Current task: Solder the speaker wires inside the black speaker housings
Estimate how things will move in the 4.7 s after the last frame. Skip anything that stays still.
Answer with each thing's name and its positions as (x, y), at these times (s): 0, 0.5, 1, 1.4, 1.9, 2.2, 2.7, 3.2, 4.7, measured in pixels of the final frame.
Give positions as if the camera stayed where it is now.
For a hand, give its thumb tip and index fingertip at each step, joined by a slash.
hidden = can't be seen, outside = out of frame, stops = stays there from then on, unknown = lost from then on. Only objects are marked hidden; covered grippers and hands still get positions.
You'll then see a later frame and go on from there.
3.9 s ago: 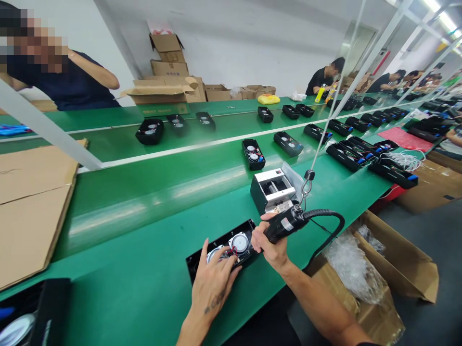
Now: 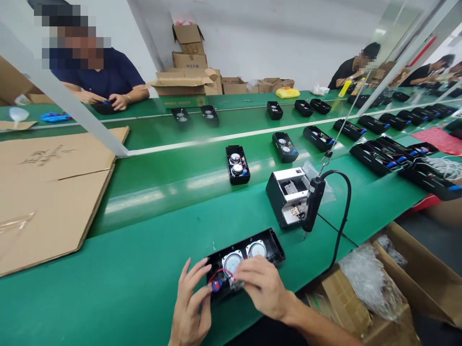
black electric screwdriver: (313, 204) (313, 204) (313, 204) (313, 204) (313, 204) (313, 204) (313, 201) (330, 206) (325, 196)
black speaker housing: (244, 262) (242, 263) (243, 261) (243, 254) (243, 252) (244, 250) (250, 257) (239, 240) (252, 262)
left hand: (204, 288)/(214, 287) (234, 289)/(233, 281) (238, 290)/(237, 279) (237, 270)/(230, 265) (239, 269)/(226, 266) (238, 270)/(232, 265) (237, 280)/(233, 279) (234, 255)/(222, 253) (241, 275)/(236, 280)
right hand: (238, 279)/(230, 279) (249, 279)/(249, 282) (252, 286)/(248, 286) (242, 265)/(232, 254) (240, 267)/(227, 254) (239, 267)/(230, 256) (310, 209)/(319, 198) (312, 209)/(318, 202) (305, 201)/(313, 198)

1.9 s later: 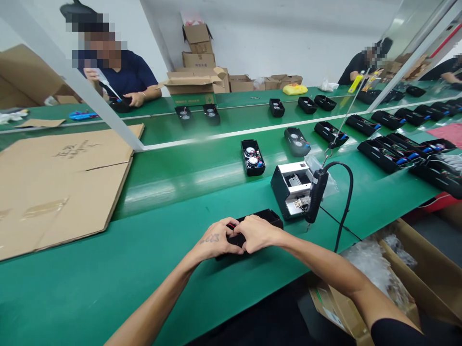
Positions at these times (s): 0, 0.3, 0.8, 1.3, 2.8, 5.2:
black electric screwdriver: (316, 195) (316, 195) (316, 193) (333, 198) (326, 186) hidden
black speaker housing: (248, 234) (249, 233) (253, 242) (246, 227) (252, 246) hidden
left hand: (244, 252)/(232, 249) (243, 253)/(238, 249) (242, 263)/(238, 262) (239, 239)/(228, 238) (245, 258)/(241, 262) unknown
right hand: (245, 250)/(233, 239) (244, 250)/(236, 241) (313, 200)/(323, 190) (315, 201)/(321, 195) (308, 191)/(316, 189) unknown

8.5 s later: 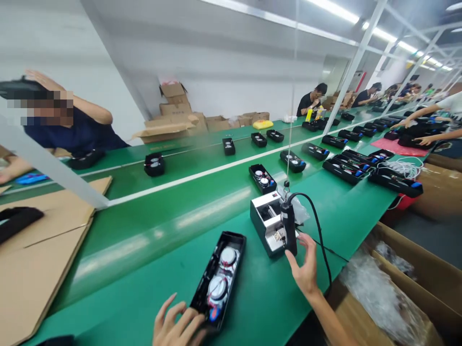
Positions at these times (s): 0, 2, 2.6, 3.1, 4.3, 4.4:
black speaker housing: (219, 280) (194, 210) stops
black speaker housing: hidden (234, 310) (234, 308) (237, 309) (235, 292) (232, 291)
right hand: (288, 249)/(300, 235) (275, 301)/(259, 270) (237, 322)/(236, 328) (245, 331)/(243, 336) (234, 324)/(223, 314) (231, 318)/(217, 300)

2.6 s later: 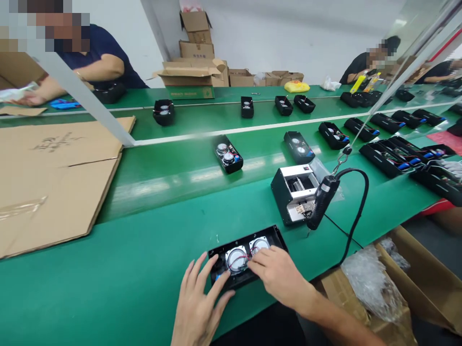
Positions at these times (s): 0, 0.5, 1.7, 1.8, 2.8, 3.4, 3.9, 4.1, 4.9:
black electric screwdriver: (322, 202) (322, 202) (322, 202) (322, 202) (322, 202) (322, 202) (322, 202) (317, 198) (386, 202)
black speaker housing: (248, 258) (249, 258) (249, 245) (247, 244) (248, 242) (247, 248) (243, 244) (241, 242) (247, 258)
left hand: (225, 282)/(228, 274) (236, 282)/(239, 276) (239, 269)/(238, 266) (239, 265)/(231, 263) (241, 260)/(229, 260) (240, 265)/(226, 256) (235, 256)/(234, 237) (234, 249)/(231, 239) (237, 273)/(234, 273)
right hand: (251, 269)/(248, 272) (255, 277)/(252, 279) (247, 270)/(238, 259) (246, 264)/(233, 247) (244, 258)/(235, 247) (240, 261)/(232, 244) (327, 204)/(328, 193) (312, 205)/(314, 201) (354, 197)/(361, 186)

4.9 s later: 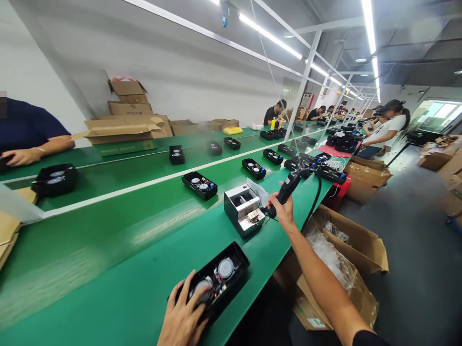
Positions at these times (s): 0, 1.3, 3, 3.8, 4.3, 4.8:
black electric screwdriver: (284, 192) hidden (229, 260) (263, 215) (246, 230) (250, 232)
black speaker housing: (214, 285) (213, 271) (216, 266) (201, 281) stops
left hand: (206, 307)/(203, 309) (215, 290)/(217, 285) (208, 290)/(213, 287) (218, 282)/(215, 280) (217, 282)/(216, 288) (217, 282)/(216, 287)

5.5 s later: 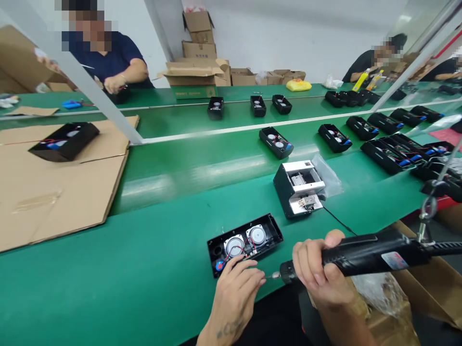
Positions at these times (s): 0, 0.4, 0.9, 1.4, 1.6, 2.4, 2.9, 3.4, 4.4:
black electric screwdriver: (354, 258) (359, 255) (310, 232) (305, 233) (319, 233) (362, 253) (353, 256) (349, 254) (315, 232)
left hand: (260, 277)/(266, 279) (262, 265)/(258, 252) (253, 251)/(253, 253) (254, 252)/(255, 248) (258, 254)/(258, 246) (266, 274)/(270, 274) (260, 276)/(267, 272) (264, 277)/(264, 276) (257, 250)/(260, 242)
right hand: (333, 263)/(332, 249) (313, 252)/(321, 242) (279, 233)/(288, 224) (278, 232)/(286, 224) (292, 231)/(299, 225) (340, 251)/(345, 242) (333, 254)/(335, 245) (327, 252)/(328, 243) (286, 229)/(293, 221)

